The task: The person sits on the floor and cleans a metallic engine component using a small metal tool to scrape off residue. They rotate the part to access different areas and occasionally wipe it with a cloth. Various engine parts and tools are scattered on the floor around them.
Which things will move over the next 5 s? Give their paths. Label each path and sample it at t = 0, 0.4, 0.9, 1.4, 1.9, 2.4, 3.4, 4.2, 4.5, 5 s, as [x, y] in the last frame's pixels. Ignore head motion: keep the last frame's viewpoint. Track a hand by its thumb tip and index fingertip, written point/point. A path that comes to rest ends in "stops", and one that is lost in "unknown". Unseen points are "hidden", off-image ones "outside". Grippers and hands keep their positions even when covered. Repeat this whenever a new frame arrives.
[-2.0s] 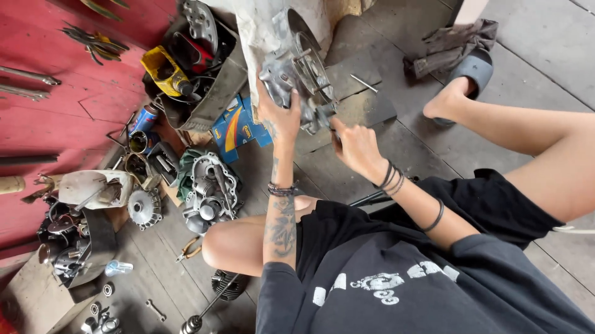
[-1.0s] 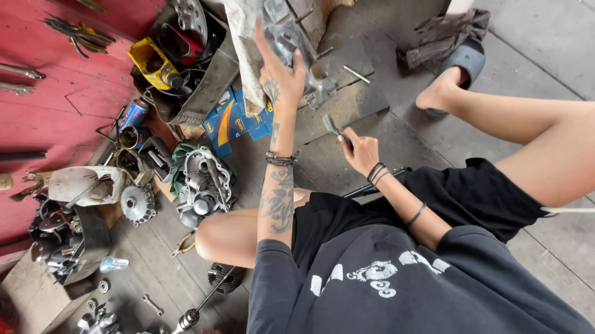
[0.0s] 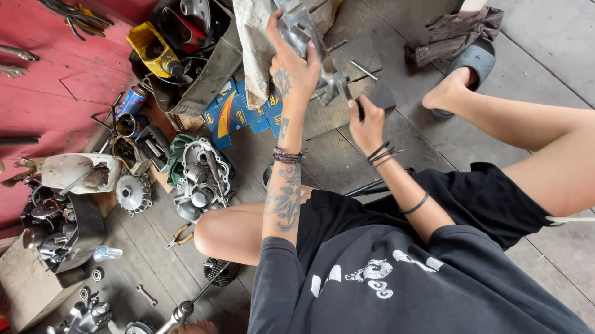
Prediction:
silver metal engine casing: [305, 48] [305, 49] [304, 42] [305, 32] [310, 16] [288, 6] [296, 42] [293, 48] [292, 51] [290, 42]
small metal scraper: [353, 102] [348, 111] [379, 87] [368, 112] stops
dark gray-brown rag: [454, 37] [454, 37] [454, 37] [454, 37] [448, 29] [322, 29] [352, 82] [336, 38] [334, 60] [346, 79]
left hand: [307, 44]/[282, 14] [306, 52]/[279, 23] [309, 61]/[276, 25] [296, 71]/[267, 35] [304, 44]/[279, 21] [301, 52]/[285, 30] [309, 44]/[279, 20] [308, 58]/[285, 27] [307, 62]/[282, 37] [299, 58]/[276, 32]
right hand: [348, 103]/[352, 114] [345, 114]/[347, 120] [381, 98]/[382, 95] [437, 63]/[443, 49] [457, 29]/[464, 22] [316, 65]/[300, 32] [332, 102]/[332, 93] [323, 67]/[317, 63] [323, 65]/[318, 50] [330, 102]/[327, 104]

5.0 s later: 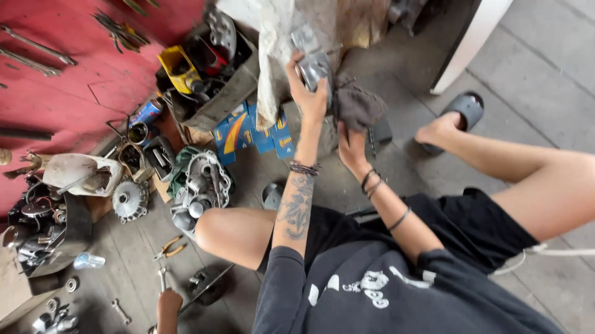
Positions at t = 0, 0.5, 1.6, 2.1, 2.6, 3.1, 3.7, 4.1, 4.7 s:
dark gray-brown rag: [358, 107] [347, 91] [348, 103] [347, 128] [359, 116] [356, 113] [351, 120] [351, 101] [357, 117]
right hand: [342, 125]/[339, 127] [331, 106]/[333, 110] [327, 138]/[341, 109] [347, 124]/[359, 119] [354, 118]/[356, 123] [337, 124]/[352, 135] [343, 121]/[352, 116] [343, 103]/[343, 101] [342, 109]/[353, 110]

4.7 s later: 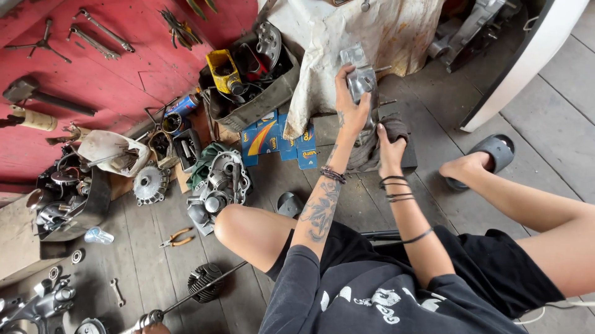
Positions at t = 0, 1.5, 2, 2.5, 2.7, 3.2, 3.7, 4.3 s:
silver metal engine casing: [362, 83] [369, 78] [371, 81] [366, 83] [370, 81] [360, 79] [349, 84] [364, 92]
small metal scraper: [394, 169] [394, 169] [394, 169] [394, 169] [394, 169] [410, 153] [393, 123] [378, 151]
dark gray-brown rag: [390, 133] [388, 139] [414, 120] [438, 107] [444, 104] stops
left hand: [366, 89]/[354, 65] [371, 86]/[359, 62] [372, 84]/[360, 59] [365, 81]/[353, 58] [363, 83]/[355, 57] [352, 82]/[344, 57] [344, 90]/[336, 61] [362, 108]/[344, 75]
right hand: [377, 123]/[387, 125] [372, 144]/[379, 149] [406, 109]/[415, 112] [447, 78]/[468, 79] [412, 125]/[423, 127] [412, 158]/[411, 152] [384, 118]/[385, 125] [373, 145]/[376, 140]

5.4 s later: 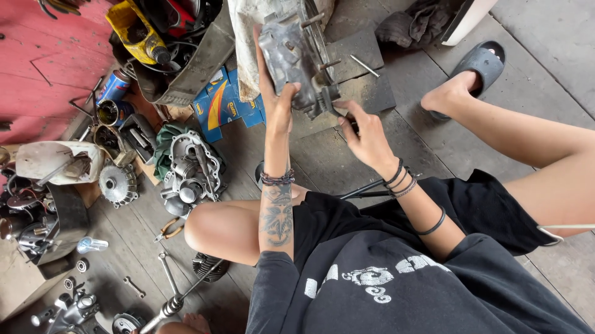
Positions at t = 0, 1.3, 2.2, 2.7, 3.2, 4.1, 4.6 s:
silver metal engine casing: [296, 58] [317, 62] [328, 68] [307, 59] [290, 59] [290, 65] [302, 71]
small metal scraper: [342, 117] [367, 139] [377, 146] [356, 119] [328, 117] [337, 104] [347, 116]
left hand: [300, 83]/[258, 38] [333, 112]/[314, 101] [348, 104]/[348, 110] [321, 115]/[303, 112] [286, 98]/[261, 93] [295, 106]/[269, 102] [306, 110]/[299, 107]
right hand: [339, 116]/[335, 107] [354, 113]/[346, 111] [362, 121]/[357, 124] [344, 118]/[338, 113] [315, 111]/[312, 110] [322, 109]/[319, 111] [334, 114]/[327, 112]

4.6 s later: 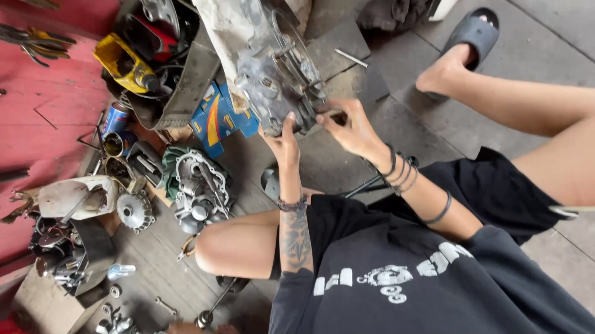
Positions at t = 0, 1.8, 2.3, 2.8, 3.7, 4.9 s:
silver metal engine casing: [279, 74] [271, 52] [299, 44] [300, 42] [290, 50] [314, 56]
small metal scraper: [330, 114] hidden hidden [363, 14] [328, 56] [335, 88]
left hand: [290, 113]/[283, 110] [213, 80]/[209, 72] [250, 29]/[230, 25] [254, 25]/[242, 27] [257, 40]/[248, 41] [297, 80]/[292, 102]

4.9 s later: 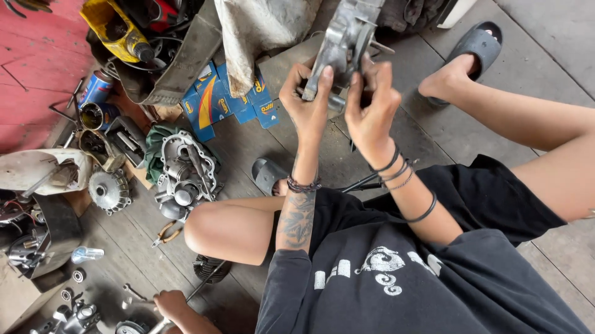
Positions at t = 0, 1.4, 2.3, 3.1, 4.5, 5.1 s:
silver metal engine casing: [346, 46] [315, 30] [326, 26] [324, 31] [325, 22] [306, 46]
small metal scraper: [363, 82] [351, 75] [364, 66] [368, 74] [368, 39] [359, 77]
left hand: [325, 70]/[315, 92] [321, 60]/[321, 63] [329, 53]/[331, 64] [333, 57]/[331, 69] [341, 55]/[338, 70] [315, 61]/[309, 82]
right hand: [357, 75]/[361, 74] [338, 65]/[337, 66] [355, 47]/[350, 39] [350, 52]/[351, 56] [359, 26]/[356, 22] [346, 67]/[341, 61]

